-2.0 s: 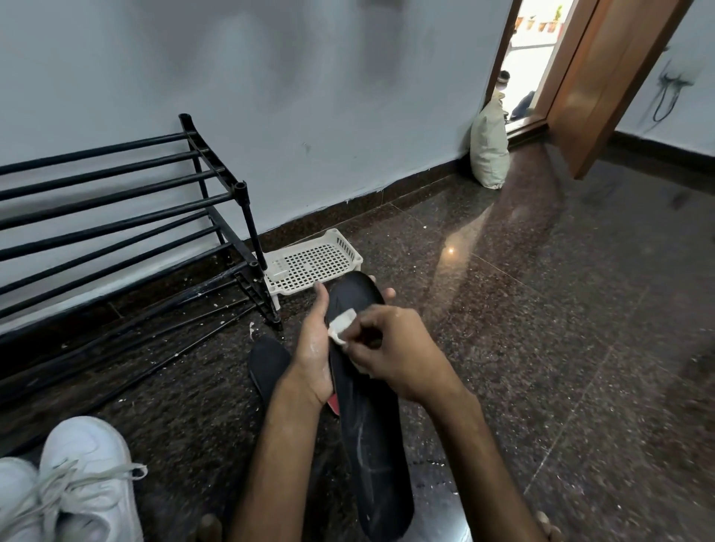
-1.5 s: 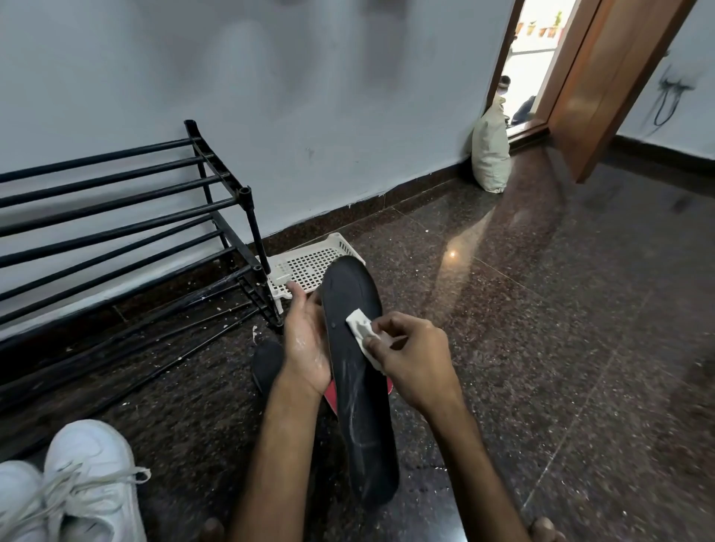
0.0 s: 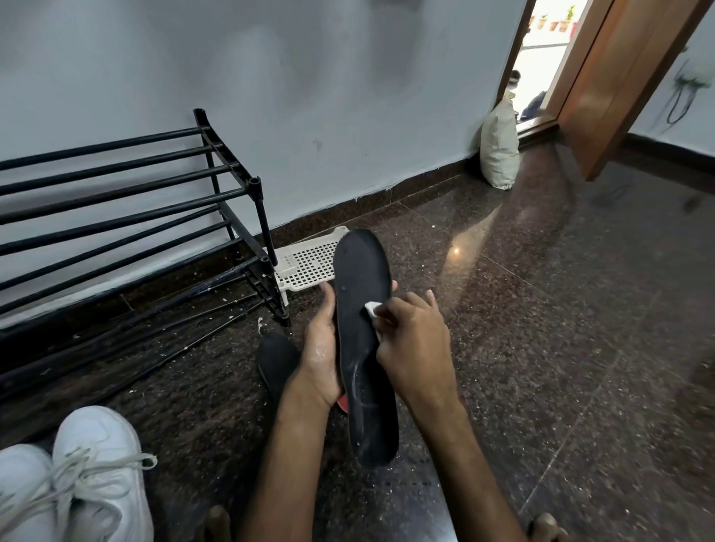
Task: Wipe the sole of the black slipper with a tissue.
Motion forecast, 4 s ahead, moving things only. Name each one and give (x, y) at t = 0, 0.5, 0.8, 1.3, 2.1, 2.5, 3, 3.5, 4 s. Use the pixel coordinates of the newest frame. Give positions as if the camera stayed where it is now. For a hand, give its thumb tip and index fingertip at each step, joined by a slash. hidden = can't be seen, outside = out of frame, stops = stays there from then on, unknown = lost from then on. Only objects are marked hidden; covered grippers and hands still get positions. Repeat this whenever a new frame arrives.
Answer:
black insole: (363, 349) (365, 364) (363, 351) (355, 363) (347, 334) (333, 324) (350, 313) (319, 319) (335, 306)
white tissue: (373, 310) (362, 301) (373, 308) (346, 335) (352, 326) (336, 355) (351, 324) (329, 369) (339, 332)
left hand: (329, 282)/(389, 292) (337, 284)/(398, 297) (323, 283)/(387, 294) (314, 288)/(381, 302) (310, 289)/(372, 301) (310, 296)/(362, 289) (327, 289)/(376, 291) (297, 291)/(352, 274) (310, 288)/(367, 277)
right hand: (380, 321)/(377, 323) (367, 313)/(361, 306) (384, 325)/(379, 322) (359, 348)/(344, 344) (352, 328)/(351, 323) (346, 358)/(334, 350) (359, 336)/(350, 330) (336, 371)/(325, 364) (354, 337)/(343, 332)

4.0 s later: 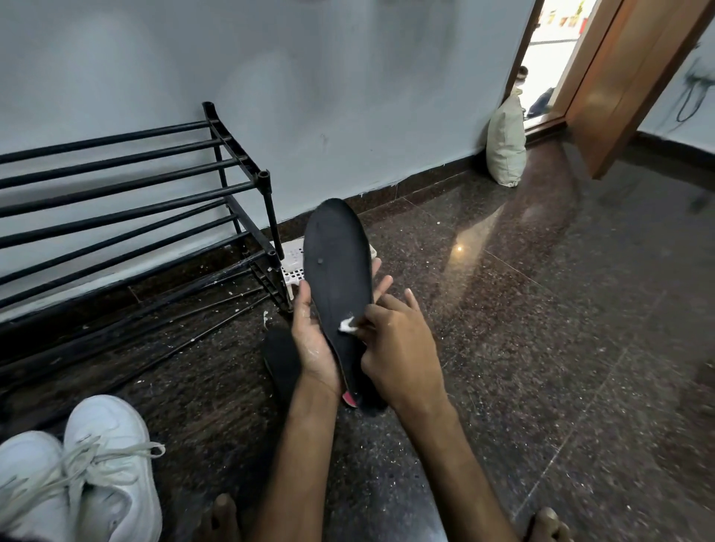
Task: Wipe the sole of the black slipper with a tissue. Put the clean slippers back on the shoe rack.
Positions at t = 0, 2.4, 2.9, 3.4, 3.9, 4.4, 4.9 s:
black insole: (343, 300) hidden hidden (302, 297) (292, 353) (250, 406) (254, 403)
white tissue: (347, 325) hidden (382, 308) (351, 411) (356, 330) (312, 385) (301, 401)

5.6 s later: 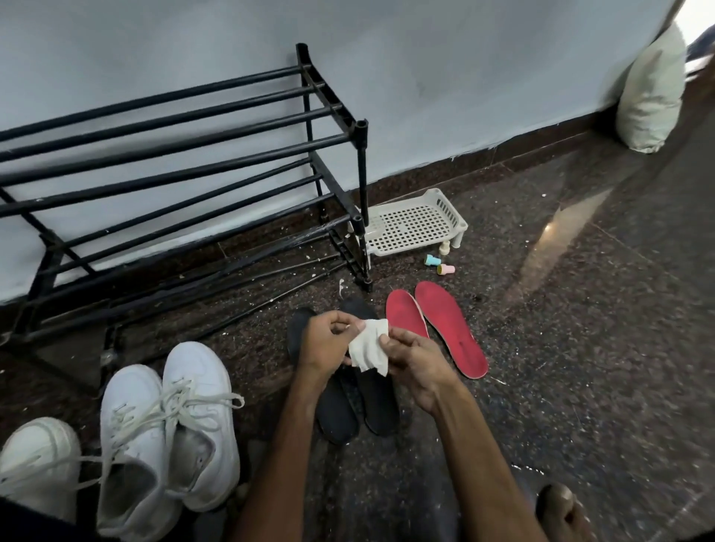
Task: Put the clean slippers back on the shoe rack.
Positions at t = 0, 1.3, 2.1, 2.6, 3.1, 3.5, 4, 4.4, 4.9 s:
red insole: (452, 329) (452, 329) (452, 329) (449, 338) (435, 332) (332, 234) (312, 195) stops
white tissue: (369, 345) (378, 217) (376, 221) (376, 221) (376, 221) hidden hidden hidden hidden
left hand: (361, 323)/(360, 325) (383, 272)/(389, 267) (416, 304)/(420, 300) (436, 337)/(439, 329) (408, 298)/(419, 305) (306, 209)/(308, 208) (287, 185)/(289, 184) (289, 195)/(288, 193) (319, 254)/(323, 245)
right hand: (378, 344)/(372, 336) (393, 213)/(392, 210) (456, 303)/(464, 300) (455, 344)/(465, 345) (444, 336)/(439, 329) (359, 277)/(353, 269) (328, 211)/(332, 208) (329, 219)/(337, 215) (406, 315)/(429, 308)

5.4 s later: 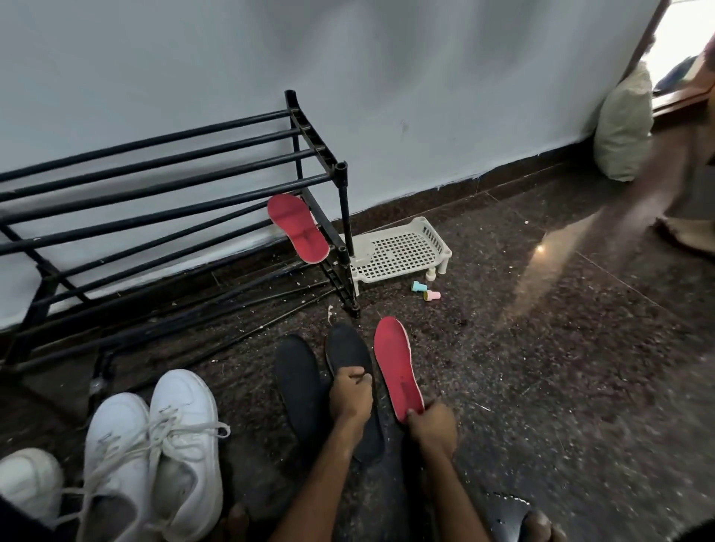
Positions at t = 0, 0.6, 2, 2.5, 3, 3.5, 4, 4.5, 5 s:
black insole: (353, 369) (353, 369) (353, 369) (354, 384) (350, 394) (353, 411) (263, 335) (208, 271) (202, 261)
red insole: (399, 369) (364, 345) (257, 239) stops
left hand: (365, 376)/(364, 370) (334, 328)/(356, 338) (230, 235)/(227, 232) (295, 379)/(301, 380) (311, 413)/(321, 412) (331, 402)/(342, 417) (239, 334)/(238, 334) (192, 296)/(200, 290) (188, 311)/(201, 306)
right hand: (408, 411)/(420, 410) (375, 349)/(377, 349) (274, 268)/(284, 260) (350, 431)/(392, 410) (354, 459)/(391, 437) (373, 453)/(373, 449) (297, 406)/(295, 388) (223, 312)/(224, 304) (253, 306)/(254, 311)

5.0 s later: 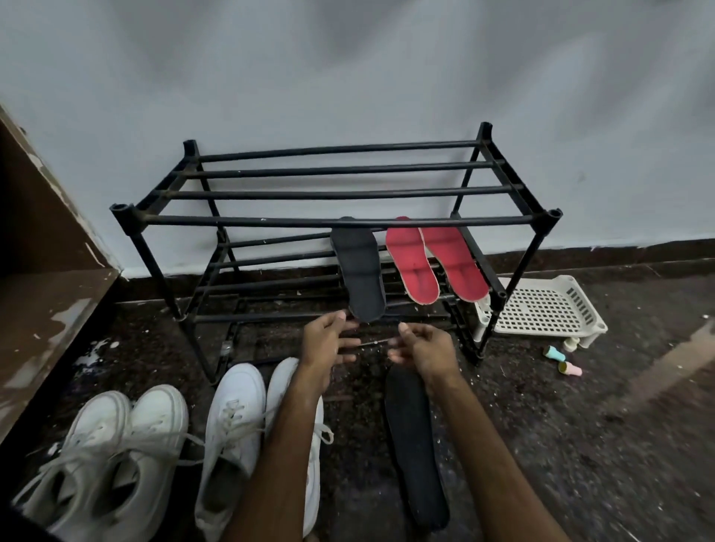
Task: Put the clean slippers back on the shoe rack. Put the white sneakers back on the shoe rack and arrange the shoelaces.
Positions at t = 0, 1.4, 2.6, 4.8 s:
black insole: (413, 447) (342, 408) (307, 274) (309, 268)
white lace-up sneaker: (232, 441) (232, 441) (232, 441) (135, 430)
white lace-up sneaker: (299, 436) (299, 436) (299, 436) (199, 422)
left hand: (342, 314)/(350, 313) (332, 439)/(327, 433) (294, 301)/(289, 288) outside/(200, 536)
right hand: (400, 328)/(399, 333) (384, 459)/(402, 494) (322, 305)/(325, 311) outside

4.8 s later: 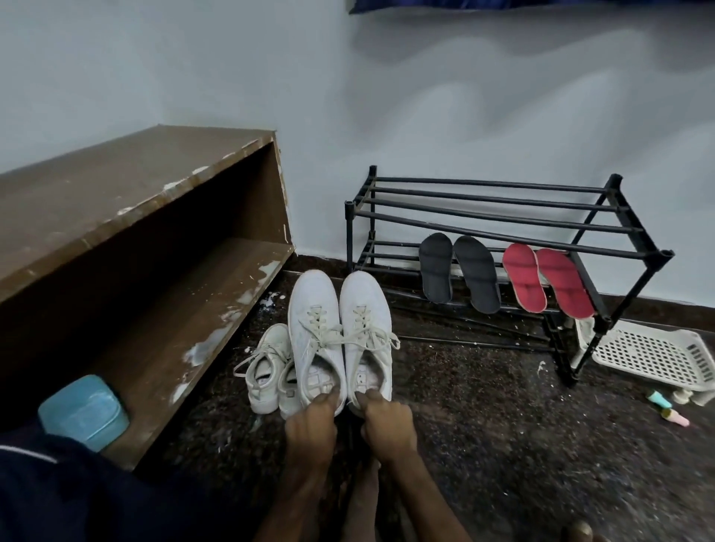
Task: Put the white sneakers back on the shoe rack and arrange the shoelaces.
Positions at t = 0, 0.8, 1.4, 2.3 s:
white lace-up sneaker: (316, 341) (462, 72) (547, 188) (552, 183)
white lace-up sneaker: (368, 339) (528, 94) (599, 210) (600, 200)
left hand: (352, 443)/(356, 407) (468, 144)/(479, 135) (559, 200)/(569, 194) (585, 195)/(585, 177)
right hand: (357, 460)/(356, 428) (533, 139)/(538, 150) (598, 216)/(631, 215) (590, 201)/(600, 198)

